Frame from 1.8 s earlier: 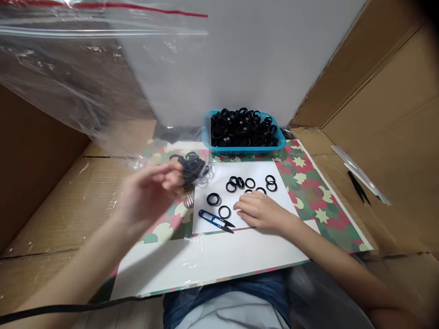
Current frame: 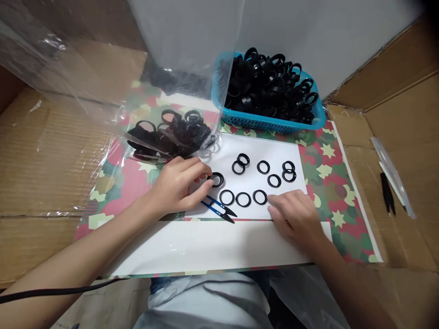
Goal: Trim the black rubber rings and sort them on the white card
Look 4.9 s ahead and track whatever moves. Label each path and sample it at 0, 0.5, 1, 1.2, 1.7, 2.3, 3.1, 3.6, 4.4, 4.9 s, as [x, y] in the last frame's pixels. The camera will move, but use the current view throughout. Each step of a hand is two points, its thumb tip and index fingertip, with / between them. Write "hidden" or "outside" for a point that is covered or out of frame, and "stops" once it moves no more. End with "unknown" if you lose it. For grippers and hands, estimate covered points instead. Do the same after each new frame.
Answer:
black rubber ring: [243, 160] [243, 160] [243, 160] [243, 160] [245, 157] [260, 161] stops
black rubber ring: [263, 167] [263, 167] [261, 164] [257, 177] [258, 181] stops
black rubber ring: [260, 196] [260, 196] [260, 196] [260, 196] [260, 196] [260, 196] [250, 207] [238, 212] [240, 196] [251, 164]
black rubber ring: [274, 181] [273, 193] stops
left hand: [211, 182]/[210, 179] [211, 185]/[210, 182] [211, 186]/[210, 181] [210, 187]/[209, 182] [210, 186]/[208, 183] [208, 187]/[206, 184] [240, 213]/[242, 204] [220, 202]/[214, 206] [228, 200]/[228, 202] [210, 216]/[210, 203]
right hand: [273, 203]/[269, 199] [284, 200]/[278, 198] [266, 169]/[264, 175] [268, 179]/[264, 181] [252, 156]/[253, 162] [271, 173]/[271, 180] [244, 216]/[252, 220] [235, 228]/[228, 216] [241, 194]/[230, 195] [255, 162]/[252, 168]

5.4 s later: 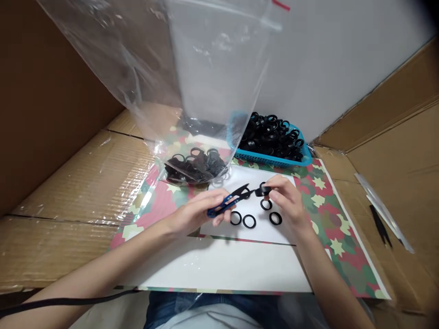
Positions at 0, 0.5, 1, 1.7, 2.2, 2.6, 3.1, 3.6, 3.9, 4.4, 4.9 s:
blue thread snips: [229, 201] [229, 203] outside [222, 192] [237, 209] [240, 214] [241, 217] [243, 216] [242, 216] [241, 217] [235, 207]
black rubber ring: [263, 190] [250, 205] [246, 201] [248, 198] [257, 211] [259, 216] [261, 218] [261, 220] [261, 219] [260, 219] [257, 215]
left hand: [227, 197]/[233, 210] [231, 191]/[237, 204] [195, 311]/outside [232, 194]/[230, 198] [240, 215]/[240, 211] [245, 220]/[244, 215] [247, 222]/[245, 218] [246, 223]/[246, 217] [247, 222]/[246, 217] [247, 222]/[246, 219] [243, 210]/[242, 212]
right hand: [270, 192]/[264, 189] [255, 207]/[251, 206] [256, 203]/[254, 203] [253, 202]/[249, 202] [262, 214]/[257, 212] [264, 219]/[260, 215] [267, 222]/[261, 217] [268, 222]/[262, 217] [267, 222]/[262, 216] [267, 222]/[262, 218] [263, 220]/[258, 216]

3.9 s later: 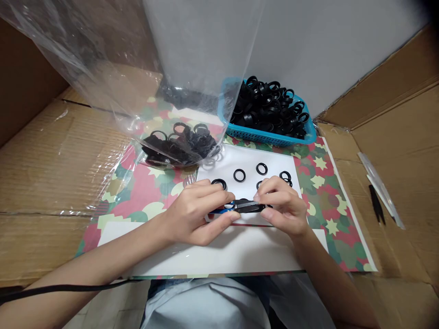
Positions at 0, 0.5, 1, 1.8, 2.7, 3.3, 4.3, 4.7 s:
blue thread snips: [232, 207] [230, 207] [223, 196] [220, 192] [226, 215] stops
black rubber ring: [254, 208] [252, 208] [249, 203] [259, 205] [259, 199] [242, 199] [219, 183] [217, 176]
left hand: [237, 213]/[236, 207] [237, 213]/[236, 209] [232, 200]/[231, 201] [229, 195]/[232, 198] [239, 206]/[242, 200] [236, 193]/[235, 200] [213, 194]/[212, 194] [214, 186]/[208, 190]
right hand: [261, 211]/[256, 206] [261, 211]/[256, 208] [257, 209]/[251, 206] [265, 201]/[260, 199] [248, 198]/[253, 215] [255, 193]/[246, 206] [258, 176]/[254, 182] [261, 172]/[258, 177]

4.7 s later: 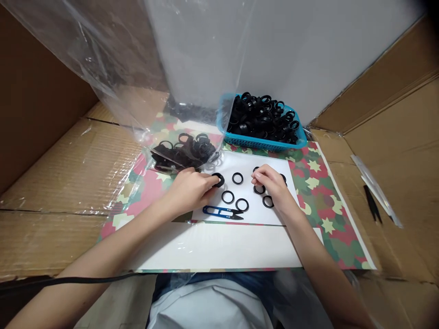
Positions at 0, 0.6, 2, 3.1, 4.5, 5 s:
thick black rubber ring: [217, 181] [230, 196] [245, 199] [235, 173] [268, 192] [254, 179]
black rubber ring: [217, 178] [230, 193] [245, 196] [236, 171] [269, 190] [254, 176]
left hand: [215, 187]/[209, 191] [226, 202]/[222, 202] [244, 209]/[239, 205] [237, 178]/[230, 178] [263, 199]/[261, 197] [251, 189]/[246, 186]
right hand: [256, 174]/[254, 178] [256, 175]/[256, 179] [266, 164]/[266, 171] [273, 160]/[272, 167] [280, 156]/[278, 162] [277, 156]/[273, 162]

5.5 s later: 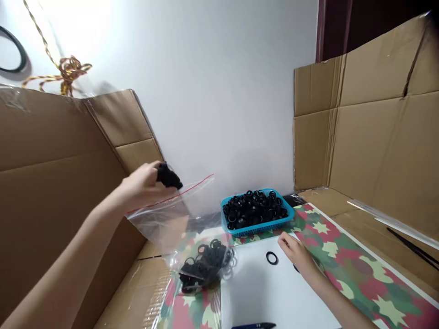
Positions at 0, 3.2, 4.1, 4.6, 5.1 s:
black rubber ring: hidden [303, 251] [303, 251] [298, 255] [277, 291]
black rubber ring: [303, 260] [303, 260] [288, 290] stops

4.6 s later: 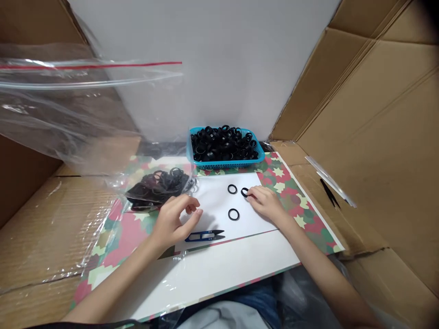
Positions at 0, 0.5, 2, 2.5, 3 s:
black rubber ring: [232, 189] [232, 189] [224, 203] [223, 205] [219, 221]
black rubber ring: [245, 192] [222, 216] [216, 211] [214, 210] [212, 209]
left hand: [199, 209]/[197, 209] [217, 222]/[216, 205] [216, 218]/[213, 210] [219, 213]/[226, 207] [223, 219]/[224, 231]
right hand: [248, 198]/[246, 199] [253, 198]/[249, 199] [235, 210]/[233, 214] [234, 213]/[235, 216] [228, 218]/[231, 222]

